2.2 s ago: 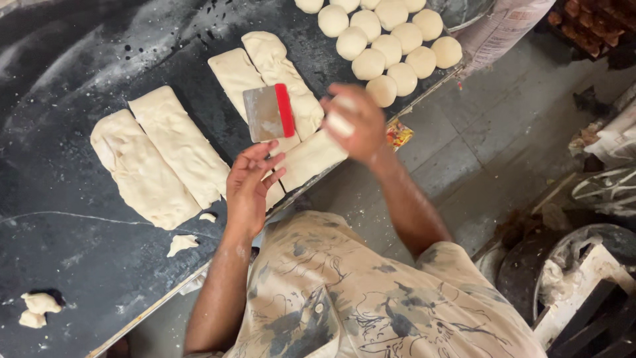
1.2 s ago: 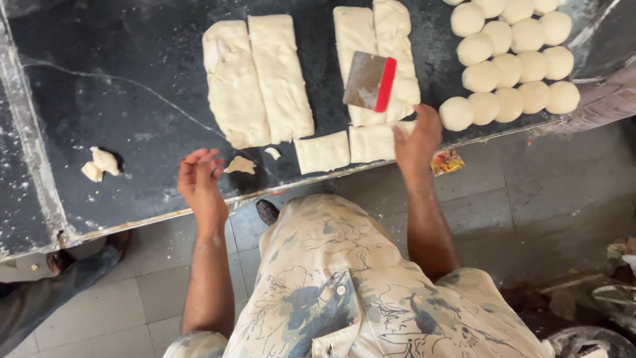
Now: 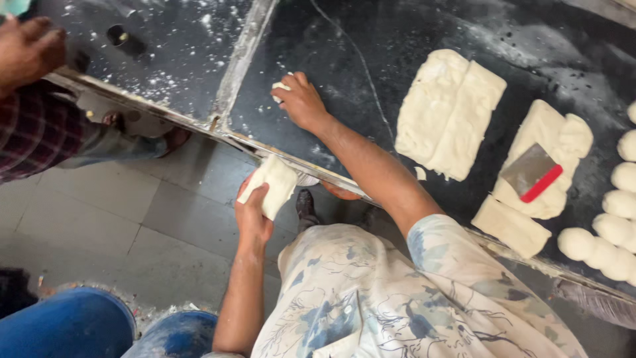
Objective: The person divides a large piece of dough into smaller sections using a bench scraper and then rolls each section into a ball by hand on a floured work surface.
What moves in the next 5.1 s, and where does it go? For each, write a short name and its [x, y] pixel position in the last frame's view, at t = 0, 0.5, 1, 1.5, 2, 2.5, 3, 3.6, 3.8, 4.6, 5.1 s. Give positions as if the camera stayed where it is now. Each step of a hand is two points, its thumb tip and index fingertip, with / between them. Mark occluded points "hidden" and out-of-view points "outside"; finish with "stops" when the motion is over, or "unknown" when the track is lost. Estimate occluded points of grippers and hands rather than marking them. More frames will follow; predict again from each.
short portion of dough: [270, 185] [372, 176] [437, 181] [452, 190] [444, 197] [445, 181] [429, 169] [400, 163] [366, 139] [394, 189] [364, 114]
lumpy dough scraps: [281, 92] [397, 158] hidden hidden hidden hidden hidden hidden hidden hidden hidden
left hand: [266, 186]/[261, 169] [369, 181]/[371, 158] [425, 176]/[443, 158] [440, 204]/[448, 183] [442, 197]/[447, 169] [430, 175]/[440, 143] [434, 174]/[426, 145] [411, 167]/[404, 142] [382, 147]/[364, 117] [381, 175]/[382, 135] [300, 124]/[305, 114]
right hand: [282, 105]/[275, 91] [379, 184]/[384, 170] [430, 205]/[454, 180] [444, 197]/[460, 171] [453, 189]/[459, 171] [426, 200]/[446, 183] [428, 186]/[438, 181] [417, 210]/[418, 204] [457, 233]/[439, 215] [375, 196]/[380, 170] [347, 111]/[349, 95]

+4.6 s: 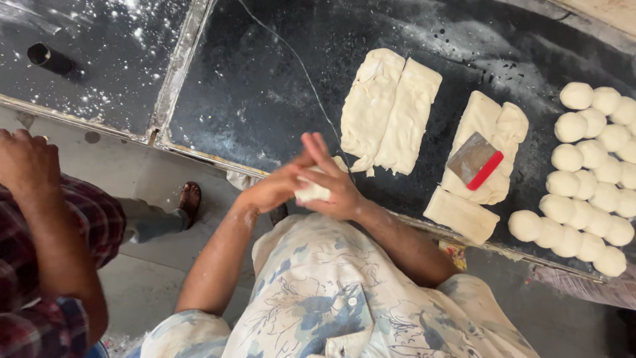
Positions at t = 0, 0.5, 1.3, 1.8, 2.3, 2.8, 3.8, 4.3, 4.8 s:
short portion of dough: [314, 187] [296, 120] [300, 135] [278, 156] [333, 149] [348, 170] [301, 162] [275, 150] [365, 183]
left hand: [307, 175]/[309, 135] [223, 130]/[230, 120] [246, 136]/[252, 130] [253, 116]/[278, 118] [320, 130]/[346, 127] [349, 181]/[357, 139] [320, 169]/[299, 141] [286, 166]/[268, 132] [313, 160]/[342, 122]
right hand: [301, 196]/[299, 169] [278, 114]/[278, 98] [278, 134]/[287, 129] [276, 137]/[280, 103] [336, 162]/[352, 148] [359, 182]/[377, 166] [328, 174]/[330, 167] [349, 201]/[344, 163] [351, 183]/[364, 170]

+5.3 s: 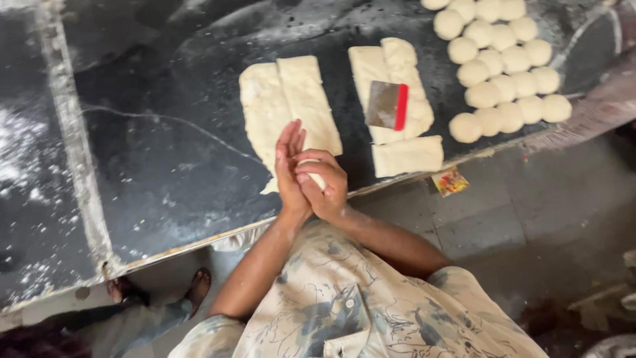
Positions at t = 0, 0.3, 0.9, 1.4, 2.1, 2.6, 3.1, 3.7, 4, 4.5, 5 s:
bench scraper with red handle: [388, 105] [388, 105] [388, 105] [388, 105] [388, 105] [388, 105] [388, 105] [388, 105] [388, 105] [388, 113] [373, 133]
short portion of dough: [313, 174] [313, 172] [207, 227] [284, 202] [358, 190] [457, 108] stops
long portion of dough: [407, 156] [407, 156] [407, 156] [407, 156] [407, 156] [407, 156] [407, 166] [363, 174] stops
tiny dough scrap: hidden hidden [307, 188] [320, 188] hidden hidden hidden hidden hidden hidden hidden
left hand: [279, 152]/[297, 125] [253, 159]/[282, 139] [184, 237]/[191, 216] [280, 198]/[272, 183] [364, 192]/[372, 174] [364, 153]/[361, 125] [323, 181]/[322, 170] [348, 187]/[337, 166] [343, 189]/[331, 169] [347, 185]/[336, 167] [346, 184]/[337, 166]
right hand: [303, 175]/[302, 164] [316, 171]/[315, 144] [306, 194]/[305, 183] [331, 187]/[326, 179] [380, 178]/[362, 159] [439, 131]/[459, 104] [418, 167]/[434, 156] [376, 171]/[381, 157] [393, 133]/[403, 126] [383, 107]/[415, 88] [375, 125]/[384, 105]

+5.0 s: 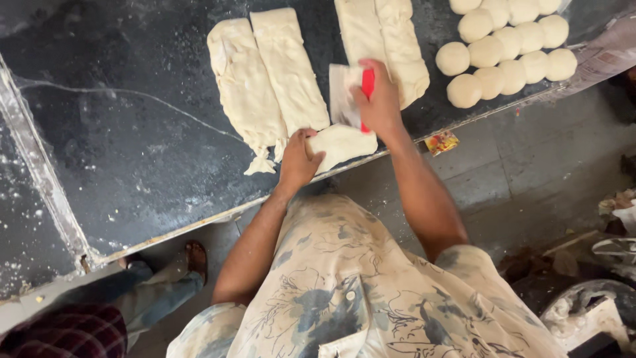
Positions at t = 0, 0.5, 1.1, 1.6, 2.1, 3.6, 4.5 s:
bench scraper with red handle: [351, 96] [344, 135] [376, 134] [391, 53] [379, 61] stops
long portion of dough: [341, 145] [326, 157] [322, 157] [305, 160] [273, 180] [223, 205] [234, 179]
left hand: [323, 153]/[312, 133] [320, 155]/[310, 135] [319, 161]/[310, 143] [308, 165]/[297, 150] [286, 179]/[256, 144] [236, 190]/[234, 158] [256, 172]/[236, 155]
right hand: [355, 86]/[365, 61] [340, 108]/[337, 91] [371, 109]/[372, 96] [360, 97]/[361, 80] [290, 167]/[281, 161] [244, 189]/[238, 179] [257, 197]/[251, 192]

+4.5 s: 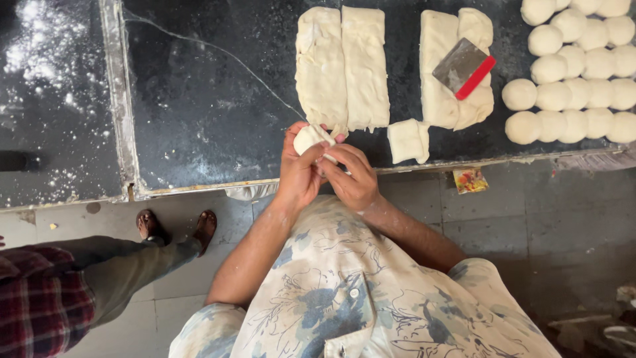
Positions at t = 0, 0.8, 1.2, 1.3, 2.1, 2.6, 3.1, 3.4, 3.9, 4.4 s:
long portion of dough: [313, 141] [362, 117] [345, 122] [340, 127] [323, 142] [258, 135] [283, 138] [282, 141] [276, 122] [286, 157]
left hand: [322, 146]/[306, 127] [361, 120]/[344, 97] [359, 125]/[344, 103] [356, 129]/[341, 108] [325, 151]/[323, 121] [219, 178]/[195, 148] [230, 198]/[225, 188] [239, 191]/[236, 182] [243, 180]/[241, 173] [266, 143]/[279, 131]
right hand: [321, 167]/[320, 160] [371, 141]/[373, 128] [366, 140]/[367, 133] [371, 153]/[370, 148] [334, 153]/[333, 141] [272, 154]/[251, 144] [266, 148]/[259, 142] [263, 140]/[264, 138] [269, 139]/[270, 133] [290, 155]/[288, 126]

